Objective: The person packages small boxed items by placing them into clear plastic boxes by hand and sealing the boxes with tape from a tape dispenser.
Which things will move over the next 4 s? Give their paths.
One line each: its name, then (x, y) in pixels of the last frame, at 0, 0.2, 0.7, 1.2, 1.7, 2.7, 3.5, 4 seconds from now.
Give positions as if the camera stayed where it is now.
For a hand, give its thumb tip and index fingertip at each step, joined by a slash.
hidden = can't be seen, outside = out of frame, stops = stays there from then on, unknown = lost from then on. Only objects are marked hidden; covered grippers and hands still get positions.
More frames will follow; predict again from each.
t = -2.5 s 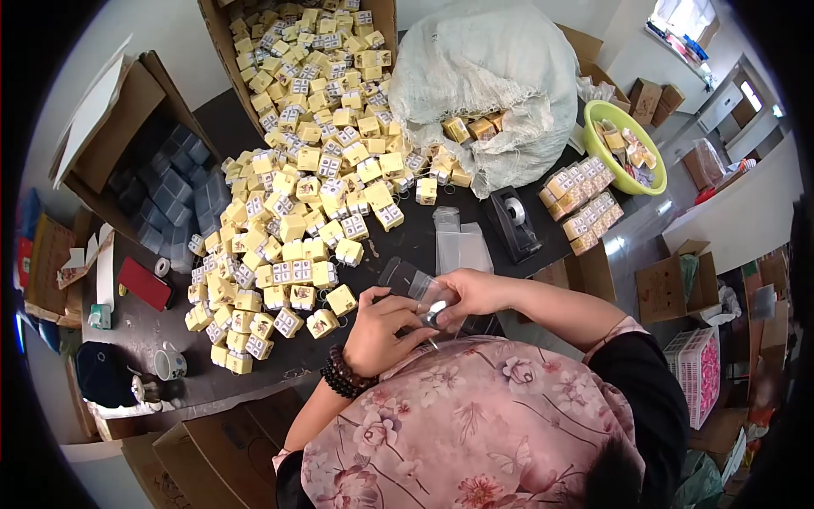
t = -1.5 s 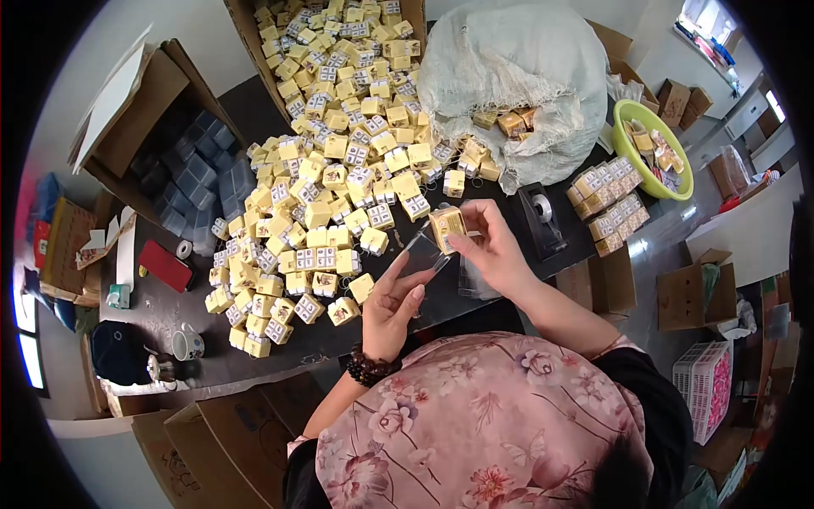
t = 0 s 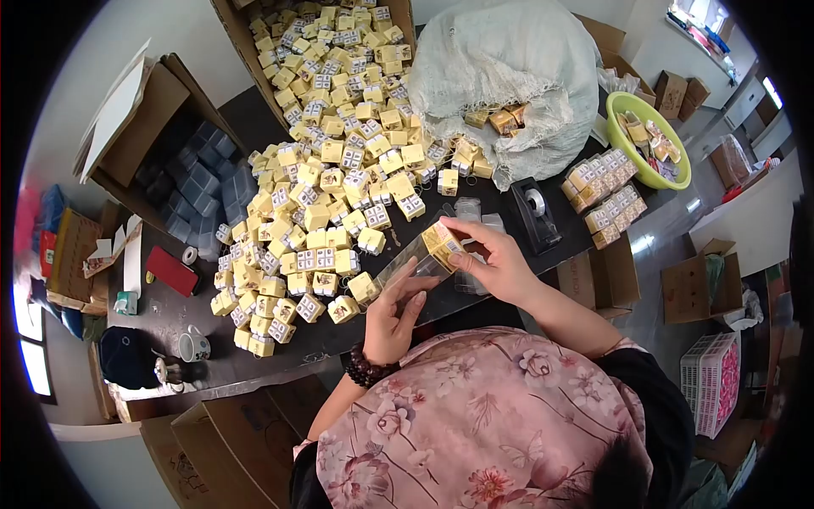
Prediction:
clear plastic box: (417, 261) (419, 259) (429, 264) (433, 300) (445, 292) (530, 274) (537, 273) (533, 268)
small gold printed carton: (443, 244) (446, 242) (437, 245) (430, 285) (445, 281) (537, 262) stops
left hand: (419, 295)/(414, 261) (418, 293)/(414, 260) (437, 313)/(441, 284) (428, 300)/(415, 257) (446, 295)/(427, 257) (536, 264)/(535, 250) (540, 271)/(539, 251) (537, 258)/(536, 243)
right hand: (452, 256)/(444, 222) (456, 252)/(448, 224) (454, 251)/(453, 224) (442, 278)/(433, 261) (451, 266)/(442, 260) (554, 248)/(552, 249) (543, 266)/(548, 272) (555, 228)/(553, 230)

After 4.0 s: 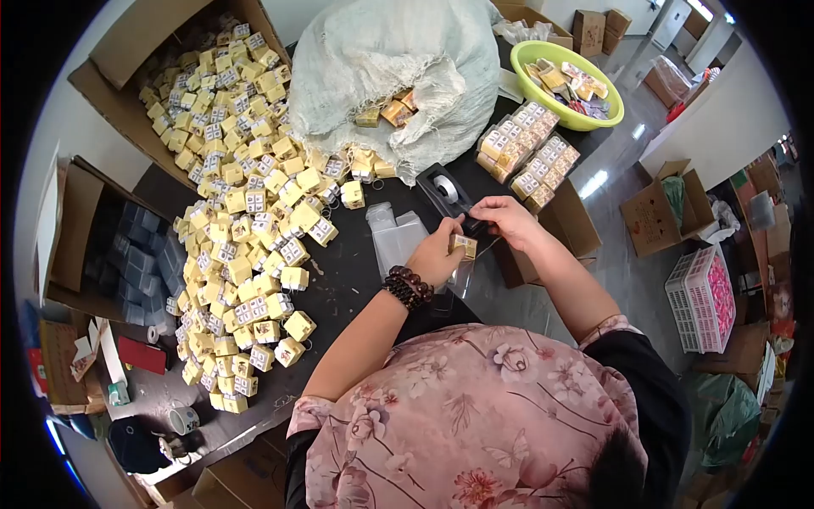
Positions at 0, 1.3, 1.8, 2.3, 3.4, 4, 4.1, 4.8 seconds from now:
clear plastic box: (459, 261) (312, 339) (332, 315) (336, 324) (352, 338) (367, 346) stops
small gold printed carton: (463, 247) (317, 356) (338, 334) (351, 353) (367, 355) (376, 365) stops
yellow keypad keychain: (352, 195) (350, 208) (340, 307) (331, 328) (356, 321) (368, 326) stops
left hand: (461, 248)/(456, 233) (332, 364)/(314, 331) (348, 325)/(321, 289) (359, 356)/(332, 299) (324, 344)/(348, 297) (352, 348)/(362, 299) (363, 347)/(361, 299) (374, 345)/(358, 297)
right hand: (474, 211)/(473, 213) (340, 222)/(334, 178) (327, 299)/(313, 242) (348, 329)/(302, 297) (363, 326)/(343, 239) (371, 321)/(375, 245) (370, 325)/(374, 239) (360, 324)/(355, 240)

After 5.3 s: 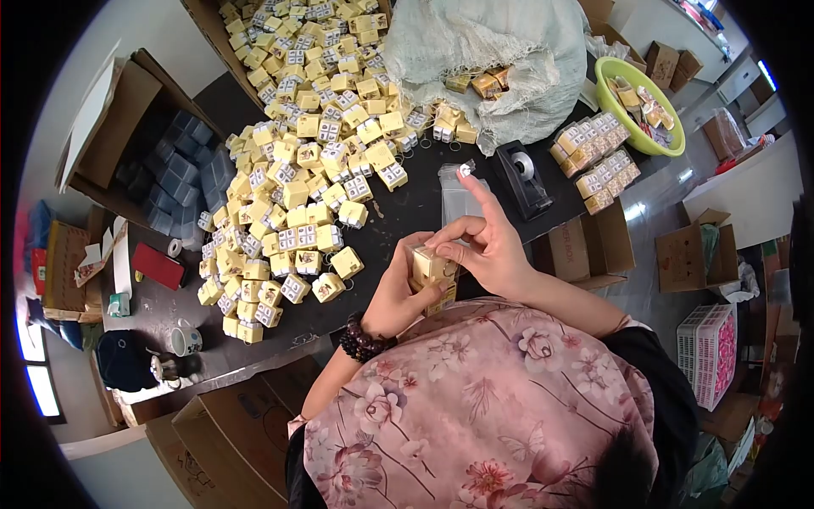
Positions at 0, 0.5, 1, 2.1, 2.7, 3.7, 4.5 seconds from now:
clear plastic box: (435, 277) (441, 283) (441, 283) (432, 281) (431, 283) (405, 258) (411, 265)
small gold printed carton: (440, 302) (445, 306) (445, 306) (439, 304) (437, 307) hidden (427, 284)
yellow keypad keychain: (432, 266) (439, 272) (440, 270) (430, 269) (431, 271) (404, 253) (402, 253)
left hand: (442, 286)/(430, 236) (447, 289)/(437, 240) (448, 289)/(440, 239) (442, 285)/(432, 239) (440, 290)/(433, 243) (409, 256)/(404, 231) (372, 238)/(408, 227)
right hand: (443, 251)/(460, 176) (446, 252)/(458, 173) (448, 247)/(460, 169) (444, 249)/(454, 170) (443, 249)/(449, 171) (451, 256)/(448, 259) (424, 270)/(445, 266)

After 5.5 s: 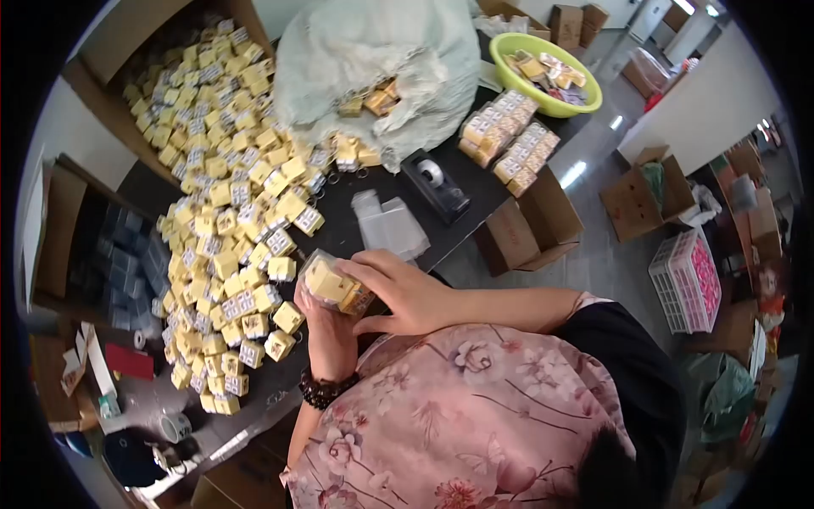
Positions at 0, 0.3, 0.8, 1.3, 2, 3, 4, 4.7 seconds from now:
clear plastic box: (337, 284) (443, 195) (547, 128) stops
small gold printed carton: (357, 299) (455, 215) hidden hidden hidden hidden hidden hidden
yellow keypad keychain: (326, 277) (436, 186) (543, 123) stops
clear plastic box: hidden hidden (395, 231) (393, 240) (354, 268) (305, 303) (346, 337) (280, 278)
left hand: (301, 292)/(321, 263) (360, 305)/(351, 278) (323, 310)/(303, 293) (390, 250)/(352, 228) (341, 288)/(331, 283) (313, 316)/(256, 294) (344, 359)/(351, 355) (290, 317)/(266, 293)
right hand: (363, 328)/(342, 262) (461, 199)/(457, 175) (559, 118)/(554, 124) (417, 253)/(414, 225) (454, 377)/(441, 349) (330, 292)/(327, 296) (348, 126)/(346, 123) (316, 149)/(316, 119)

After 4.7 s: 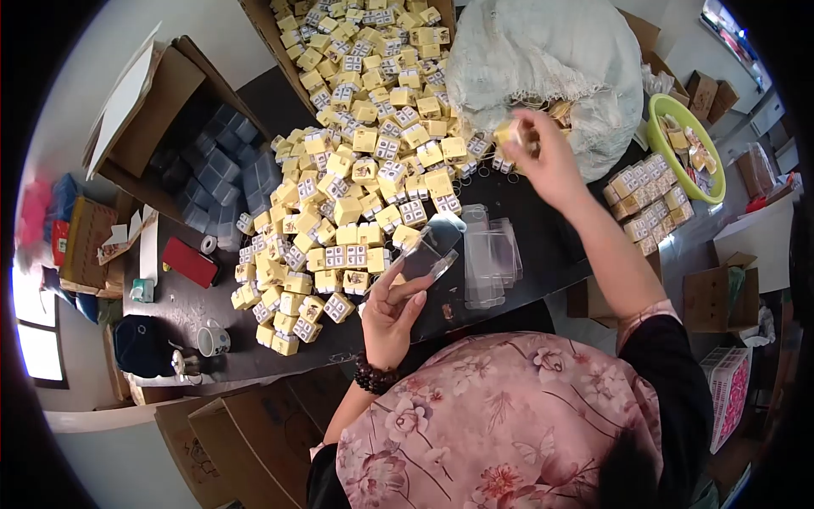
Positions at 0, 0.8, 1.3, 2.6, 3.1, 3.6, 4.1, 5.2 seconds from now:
clear plastic box: (426, 255) (432, 290) (457, 293) (430, 314) (417, 360) (440, 306) (458, 314) (471, 341)
small gold printed carton: (514, 137) (459, 274) (456, 272) (413, 293) (396, 379) (444, 319) (467, 340) (477, 357)
yellow keypad keychain: (438, 182) (438, 182) (438, 182) (438, 182) (446, 184) (449, 294) (464, 322) (466, 332)
left hand: (421, 296)/(401, 262) (447, 322)/(431, 286) (425, 328)/(415, 303) (406, 297)/(402, 284) (394, 401)/(415, 358) (464, 327)/(438, 273) (484, 343)/(461, 279) (445, 321)/(478, 292)
right hand: (508, 146)/(516, 117) (470, 284)/(461, 249) (474, 282)/(477, 240) (450, 254)/(436, 237) (461, 174)/(442, 165) (466, 306)/(448, 281) (485, 326)/(477, 330) (477, 338)/(469, 315)

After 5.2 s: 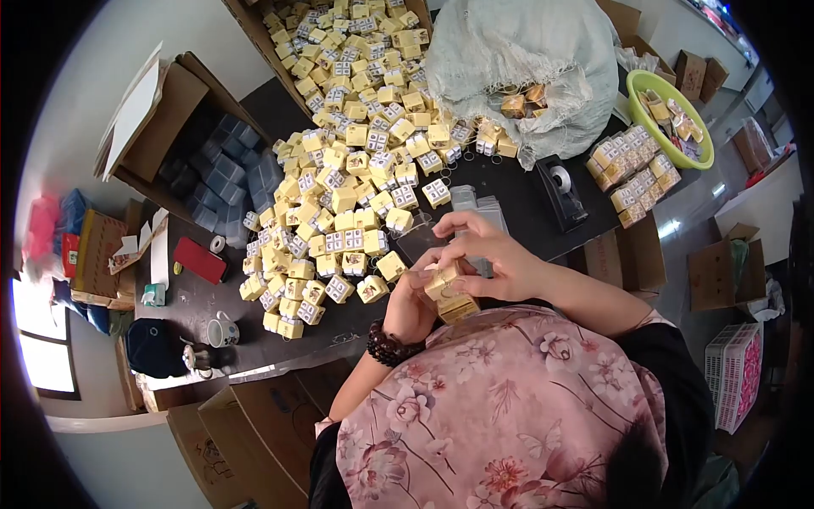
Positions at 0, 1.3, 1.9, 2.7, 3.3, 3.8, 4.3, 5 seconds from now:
clear plastic box: (452, 291) (525, 261) (558, 241) (555, 231) (549, 236) (560, 240) (554, 223) (543, 226)
small gold printed carton: (459, 309) (524, 280) (553, 255) hidden hidden (559, 257) (561, 237) (551, 241)
yellow keypad keychain: (446, 284) (544, 248) (576, 231) (573, 224) (565, 227) (571, 229) (566, 209) (552, 211)
left hand: (427, 276)/(457, 250) (526, 238)/(533, 232) (568, 224)/(568, 213) (563, 237)/(562, 202) (551, 233)/(556, 205) (562, 211)/(568, 212) (544, 194)/(564, 199) (528, 197)/(559, 202)
right hand: (456, 288)/(448, 267) (576, 221)/(577, 206) (585, 224)/(583, 227) (581, 237)/(577, 240) (561, 240)/(561, 250) (579, 210)/(577, 213) (579, 230)/(579, 236) (555, 252)/(568, 253)

